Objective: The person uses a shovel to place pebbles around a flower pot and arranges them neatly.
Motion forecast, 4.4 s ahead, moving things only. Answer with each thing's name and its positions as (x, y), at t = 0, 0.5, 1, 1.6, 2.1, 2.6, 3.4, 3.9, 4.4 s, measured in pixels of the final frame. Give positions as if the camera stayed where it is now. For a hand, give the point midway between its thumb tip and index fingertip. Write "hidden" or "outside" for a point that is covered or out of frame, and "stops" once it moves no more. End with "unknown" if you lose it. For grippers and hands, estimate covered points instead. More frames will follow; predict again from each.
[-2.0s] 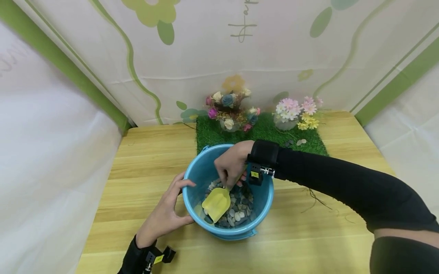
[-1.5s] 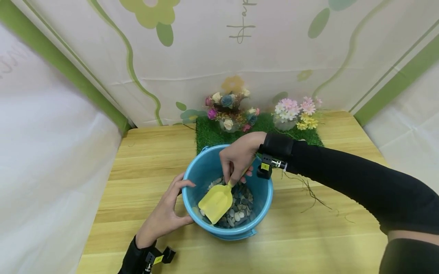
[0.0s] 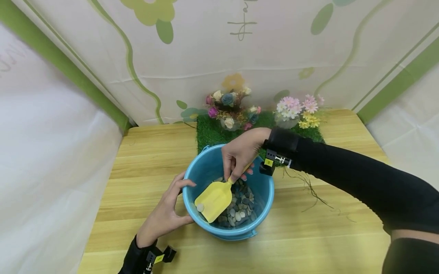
yellow toy shovel: (219, 195) (221, 195) (234, 175) (280, 143) (300, 142) (305, 147) (304, 147) stops
small whitish pebble: (200, 207) (199, 208) (208, 183) (253, 141) (277, 136) (285, 142) (286, 143) (283, 143) hidden
right hand: (229, 183) (231, 181) (250, 165) (298, 141) (318, 143) (320, 148) (319, 149) (317, 147) (322, 143)

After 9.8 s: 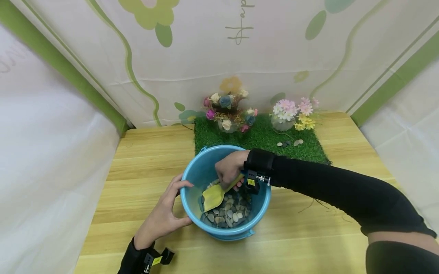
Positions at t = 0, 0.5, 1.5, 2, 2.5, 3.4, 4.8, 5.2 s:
yellow toy shovel: (218, 193) (219, 196) (219, 196) (222, 193) (243, 167) (294, 140) (295, 146) (299, 143)
dark gray pebble: (202, 200) (202, 204) (198, 206) (197, 203) (215, 172) (272, 135) (277, 143) (276, 144)
right hand: (228, 190) (230, 192) (231, 189) (235, 184) (259, 163) (311, 143) (306, 148) (311, 145)

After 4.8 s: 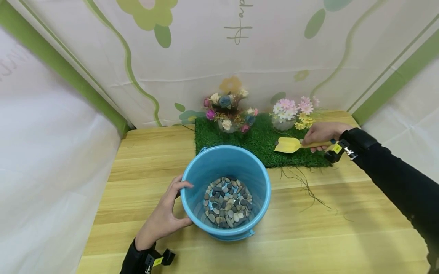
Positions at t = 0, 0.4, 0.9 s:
yellow toy shovel: (296, 145) (300, 142) (285, 127)
right hand: (307, 147) (312, 144) (303, 131)

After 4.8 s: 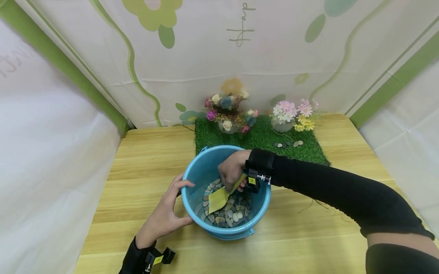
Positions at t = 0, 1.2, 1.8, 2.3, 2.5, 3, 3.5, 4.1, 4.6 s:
right hand: (232, 193) (229, 189) (231, 193) (231, 191) (231, 190) (227, 187) (223, 184) (228, 188) (231, 189)

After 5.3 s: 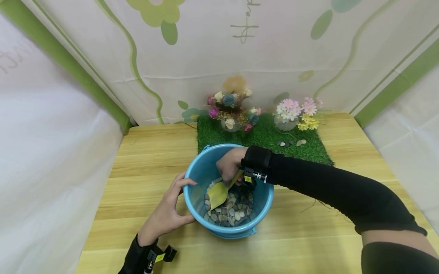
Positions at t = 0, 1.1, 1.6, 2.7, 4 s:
yellow toy shovel: (222, 191) (221, 193) (223, 195) (224, 193) (238, 171)
gray-brown pebble: hidden (204, 203) (203, 206) (198, 206) (210, 177)
pinkish tan pebble: hidden (206, 208) (207, 212) (203, 213) (213, 185)
right hand: (230, 185) (234, 186) (238, 188) (235, 185) (251, 166)

